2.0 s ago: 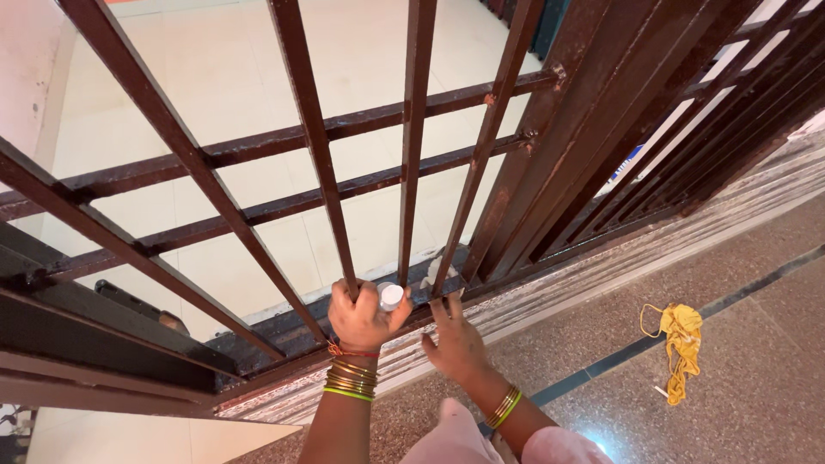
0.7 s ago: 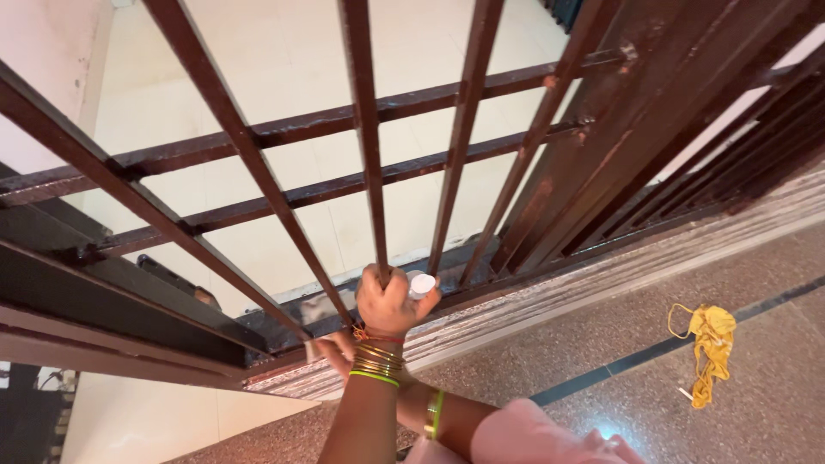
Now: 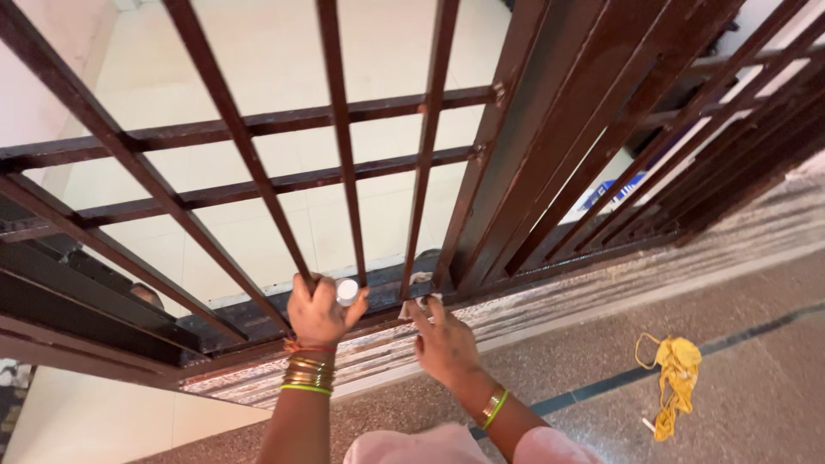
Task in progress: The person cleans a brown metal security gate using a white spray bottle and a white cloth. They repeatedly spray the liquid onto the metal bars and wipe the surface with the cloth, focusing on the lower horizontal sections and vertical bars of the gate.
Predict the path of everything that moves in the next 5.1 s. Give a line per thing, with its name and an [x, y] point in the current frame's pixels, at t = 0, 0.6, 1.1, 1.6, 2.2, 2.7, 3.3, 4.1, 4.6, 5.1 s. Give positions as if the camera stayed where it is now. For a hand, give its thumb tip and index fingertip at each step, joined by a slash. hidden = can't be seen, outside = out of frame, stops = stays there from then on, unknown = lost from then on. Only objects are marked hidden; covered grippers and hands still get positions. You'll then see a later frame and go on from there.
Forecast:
small white spray bottle: [347, 293] [338, 295] [349, 296] [329, 357] [65, 405] [69, 403] [121, 381] [162, 331] [175, 325] [192, 316]
white cloth: [416, 296] [414, 285] [418, 295] [447, 291] [257, 322] [412, 306] [228, 324] [420, 314] [349, 332] [277, 349]
left hand: [368, 287]/[332, 287] [361, 298]/[333, 300] [372, 302]/[343, 301] [349, 373]/[328, 352] [96, 406]/[60, 399] [102, 402]/[67, 395] [154, 379]/[126, 366] [196, 339]/[152, 325] [204, 317]/[158, 314] [221, 310]/[175, 303]
right hand: [422, 338]/[411, 302] [408, 341]/[401, 293] [429, 353]/[418, 304] [413, 345]/[436, 297] [222, 404]/[239, 343] [386, 347]/[401, 304] [218, 390]/[222, 353] [413, 323]/[415, 308] [204, 410]/[208, 403] [270, 385]/[263, 368]

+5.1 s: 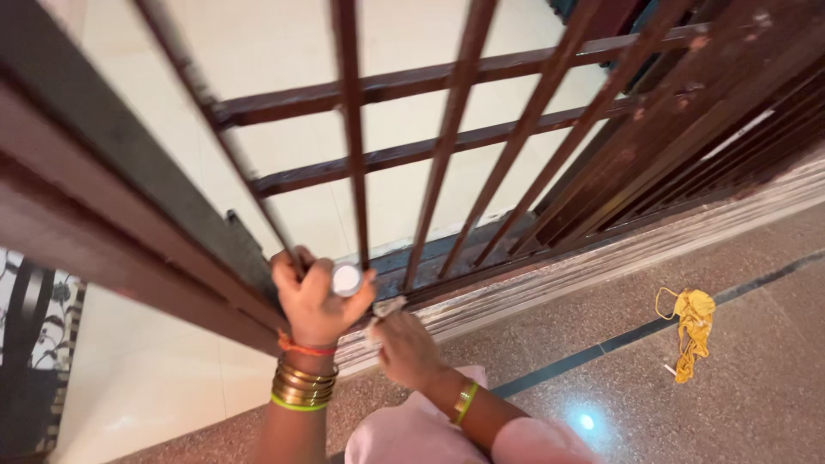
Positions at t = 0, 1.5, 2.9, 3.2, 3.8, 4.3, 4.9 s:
small white spray bottle: [346, 280] [317, 286] [329, 284] [333, 286] [341, 280] [340, 285] [342, 288]
white cloth: [384, 313] [545, 267] [652, 141] [559, 219] [532, 265] [482, 262] hidden
left hand: [370, 273]/[330, 268] [356, 272]/[305, 268] [363, 270]/[315, 269] [363, 270]/[319, 269] [364, 269]/[326, 269] [362, 276]/[321, 273] [363, 281]/[322, 276]
right hand: [382, 346]/[375, 331] [538, 269]/[556, 256] [650, 146]/[671, 115] [558, 220]/[564, 206] [528, 269]/[535, 255] [462, 286]/[489, 258] [311, 369]/[316, 340]

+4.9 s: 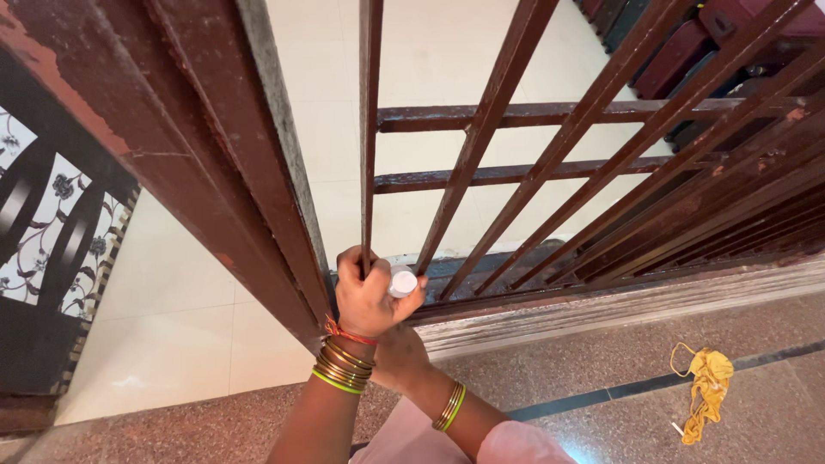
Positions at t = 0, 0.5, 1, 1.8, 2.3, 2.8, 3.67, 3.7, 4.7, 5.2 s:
small white spray bottle: [402, 282] [399, 282] [397, 281] [396, 282] [391, 280] [390, 281] [389, 280] [389, 280] [384, 286] [386, 290]
white cloth: hidden hidden [465, 290] [537, 307] [504, 277] [483, 281] [565, 272] [550, 273] [554, 300] [553, 287]
right hand: [351, 356]/[357, 329] [392, 361]/[384, 321] [451, 332]/[460, 300] [538, 319]/[540, 295] [505, 304]/[507, 278] [474, 309]/[480, 265] [551, 280]/[560, 259] [542, 277]/[549, 254] [557, 319]/[558, 281] [574, 309]/[565, 277]

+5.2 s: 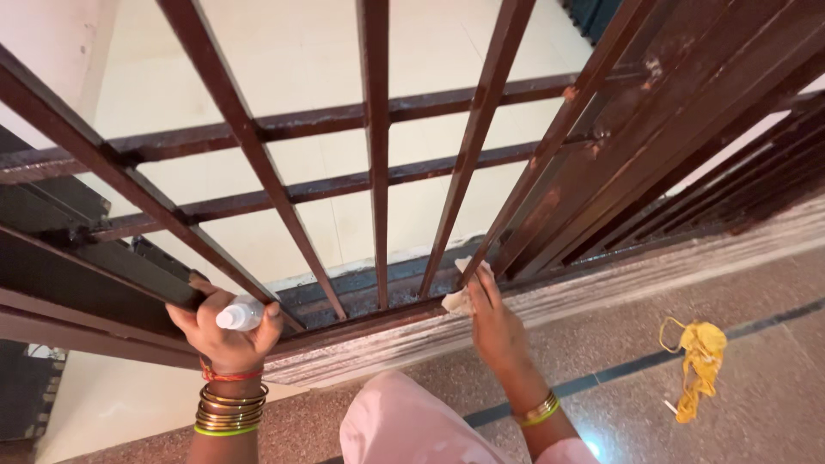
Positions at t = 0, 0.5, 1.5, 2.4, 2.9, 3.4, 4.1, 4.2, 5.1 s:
small white spray bottle: [242, 314] [237, 306] [248, 304] [241, 306] [241, 312] [252, 310] outside outside outside
white cloth: [463, 287] [464, 289] [388, 293] [470, 277] [468, 274] [463, 270] [318, 304] [305, 312] [269, 329]
left hand: [277, 300]/[228, 293] [276, 294]/[226, 287] [283, 290]/[233, 283] [278, 293]/[229, 289] [277, 301]/[225, 295] [279, 304]/[237, 292] outside outside outside
right hand: [485, 310]/[475, 276] [483, 301]/[471, 265] [383, 332]/[379, 313] [466, 326]/[472, 280] [450, 317]/[465, 277] [439, 312]/[454, 299] [316, 342]/[313, 293] [300, 343]/[308, 321] [267, 348]/[261, 328]

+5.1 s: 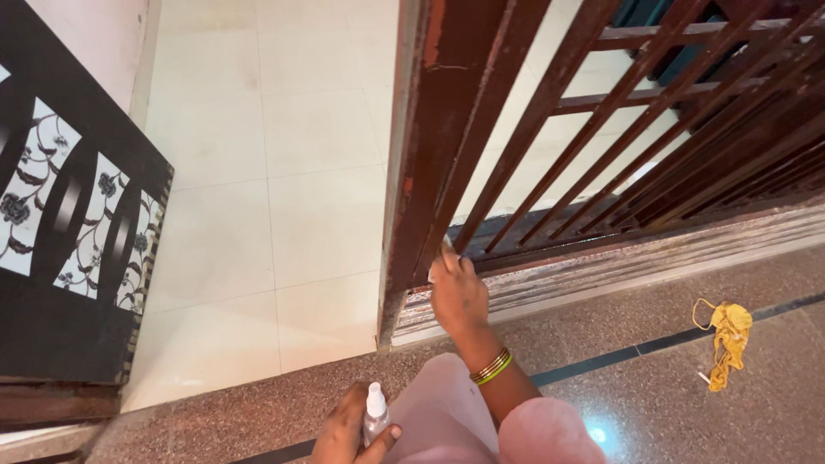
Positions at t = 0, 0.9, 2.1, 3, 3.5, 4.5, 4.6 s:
small white spray bottle: [375, 415] [371, 414] [409, 389] [583, 360] [533, 377] [463, 373] [453, 375]
white cloth: [442, 259] [445, 266] [482, 285] [716, 298] [650, 219] [589, 253] [594, 252]
left hand: [395, 425]/[376, 387] [389, 424]/[372, 389] [431, 394]/[409, 368] [603, 365]/[578, 343] [554, 369]/[531, 350] [487, 373]/[465, 354] [476, 376]/[454, 357]
right hand: [439, 276]/[436, 257] [440, 295]/[434, 254] [497, 303]/[473, 283] [724, 304]/[722, 292] [649, 230]/[658, 208] [583, 270]/[590, 240] [583, 271]/[589, 239]

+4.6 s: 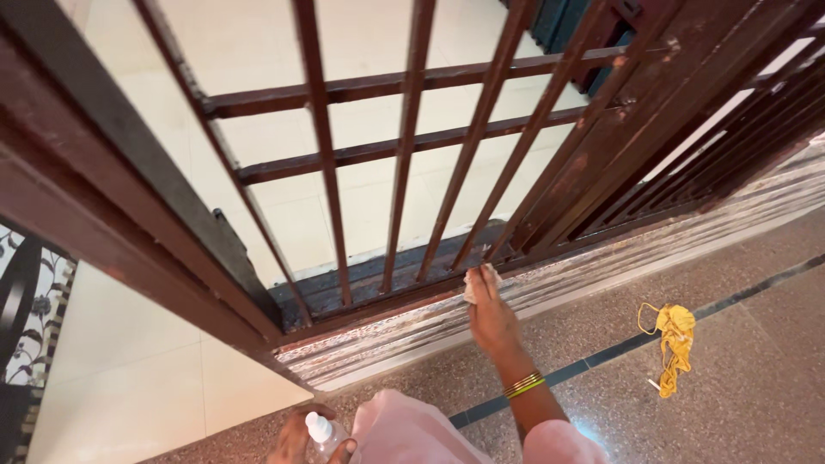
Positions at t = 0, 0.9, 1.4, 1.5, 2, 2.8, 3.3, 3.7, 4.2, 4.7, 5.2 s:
small white spray bottle: [324, 436] [312, 451] outside outside outside [343, 449] [331, 446] [299, 426] [285, 312] [401, 317] [565, 152]
white cloth: [481, 282] [440, 272] [327, 302] [326, 301] [339, 305] [488, 251] [446, 268] [327, 298] [417, 281] [513, 304] [482, 273]
left hand: [350, 434]/[327, 415] [332, 451]/[313, 428] outside/[287, 444] outside/[286, 445] [341, 450]/[325, 425] [366, 439]/[352, 413] [358, 442]/[342, 414] [314, 428]/[294, 397] [308, 308]/[275, 300] [435, 303]/[392, 292] [587, 163]/[539, 141]
right hand: [472, 303]/[475, 269] [418, 315]/[431, 273] [323, 358]/[325, 314] [321, 357]/[323, 315] [347, 346]/[337, 310] [473, 285]/[489, 239] [436, 305]/[443, 282] [322, 352]/[325, 323] [418, 310]/[415, 292] [512, 317]/[514, 296] [481, 289]/[487, 258]

